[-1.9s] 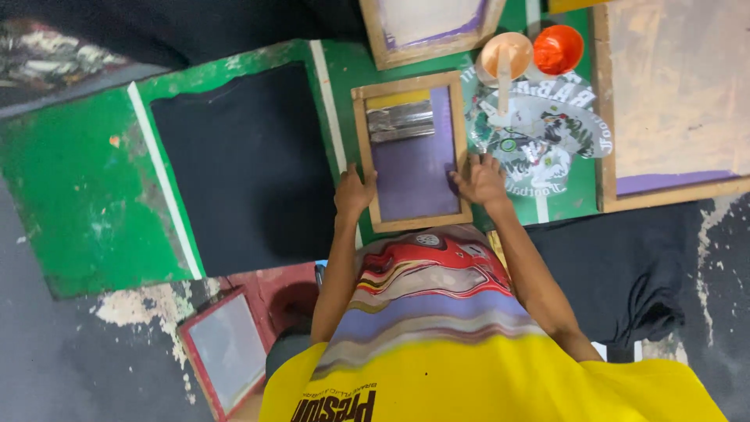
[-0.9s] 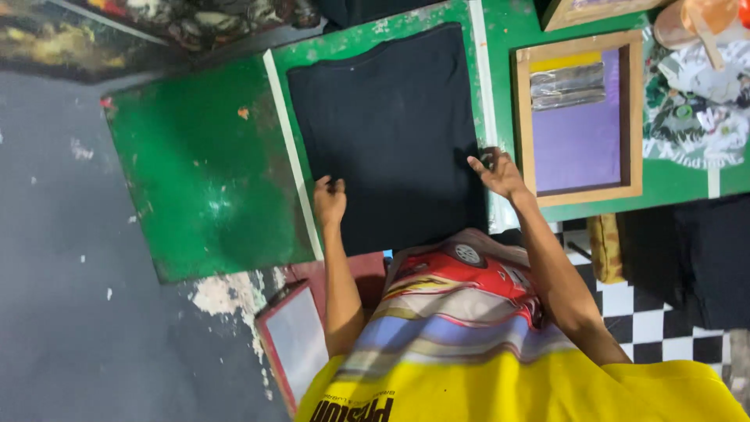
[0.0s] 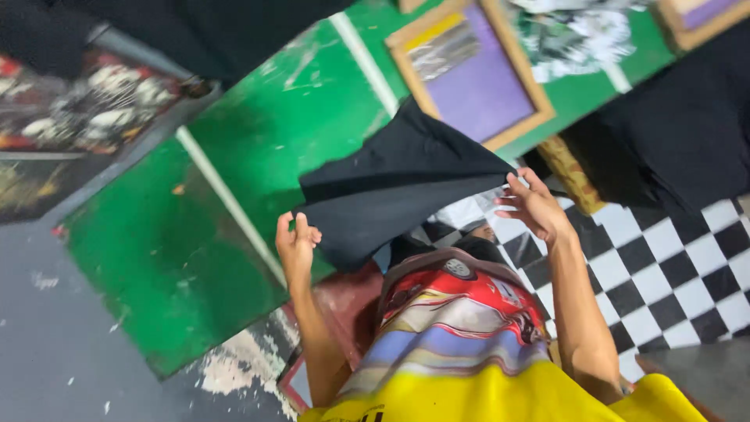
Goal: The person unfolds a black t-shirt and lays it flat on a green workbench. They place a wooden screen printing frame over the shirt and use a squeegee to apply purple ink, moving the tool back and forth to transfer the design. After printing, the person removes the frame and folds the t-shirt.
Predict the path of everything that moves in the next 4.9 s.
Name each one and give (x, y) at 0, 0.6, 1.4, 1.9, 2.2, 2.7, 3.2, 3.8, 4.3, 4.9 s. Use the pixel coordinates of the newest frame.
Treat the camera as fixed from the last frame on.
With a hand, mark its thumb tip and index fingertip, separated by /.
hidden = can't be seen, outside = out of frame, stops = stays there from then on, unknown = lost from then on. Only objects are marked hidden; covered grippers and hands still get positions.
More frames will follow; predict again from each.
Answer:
black t-shirt: (393, 182) (582, 241) (589, 240) hidden hidden hidden hidden hidden hidden hidden
pile of black t-shirts: (686, 123) (686, 123) (586, 221) (548, 258) (553, 257) (571, 210) (505, 253) (424, 311) (340, 303) (170, 259)
left hand: (300, 216)/(300, 213) (498, 187)/(484, 186) (531, 233)/(534, 217) (503, 245)/(511, 240) (508, 246)/(515, 240) (530, 237)/(524, 221) (520, 242)/(504, 226) (426, 331)/(404, 315) (337, 336)/(318, 325) (269, 262)/(253, 256)
right hand: (509, 175)/(509, 180) (635, 311)/(617, 306) (591, 257)/(599, 259) (583, 223)/(604, 230) (575, 234)/(589, 241) (587, 219)/(590, 213) (531, 341)/(497, 311) (446, 263)/(437, 265) (335, 253)/(342, 238) (167, 223)/(179, 196)

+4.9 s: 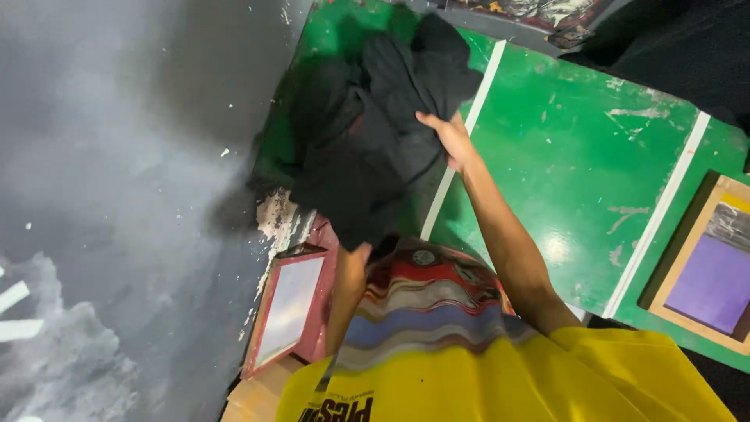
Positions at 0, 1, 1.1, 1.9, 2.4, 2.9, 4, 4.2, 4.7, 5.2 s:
pile of black t-shirts: (369, 129) (332, 118) stops
black t-shirt with red label: hidden (389, 124) (387, 151) (496, 238) (566, 258) (586, 257) (587, 240) (592, 247) (588, 250) (571, 260)
left hand: (400, 216)/(395, 194) (391, 194)/(400, 189) (379, 185)/(392, 178) (492, 226)/(494, 221) (503, 232)/(510, 222) (574, 242)/(571, 239) (573, 197)/(573, 182) (591, 275)/(614, 224) (554, 237)/(569, 225) (551, 255)/(560, 240)
right hand: (415, 116)/(435, 103) (406, 151)/(405, 154) (410, 182)/(412, 182) (564, 285)/(591, 254) (607, 277)/(619, 255) (586, 245)/(589, 224) (566, 264)/(562, 263) (568, 270)/(567, 269) (575, 277)/(574, 276) (572, 279)/(571, 284)

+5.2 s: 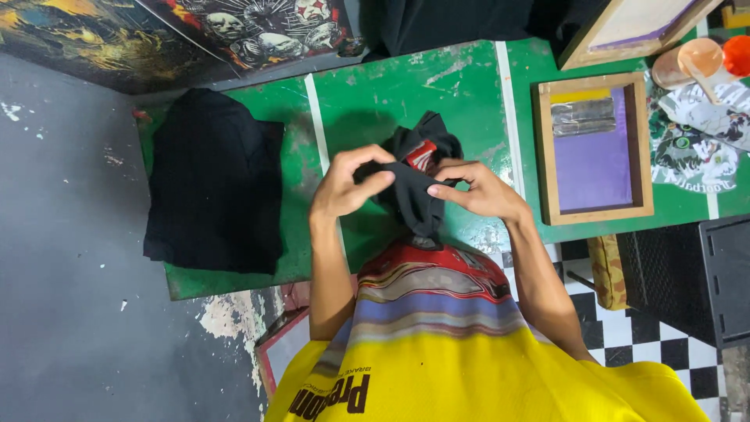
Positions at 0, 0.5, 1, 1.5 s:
black t-shirt with red label: (416, 176) (408, 168) (414, 167) (404, 160)
left hand: (394, 182)/(397, 166) (395, 154)/(395, 146) (409, 166)/(402, 160) (377, 138)/(367, 109)
right hand: (430, 190)/(431, 195) (429, 167)/(430, 169) (434, 166)/(434, 165) (438, 166)/(439, 164)

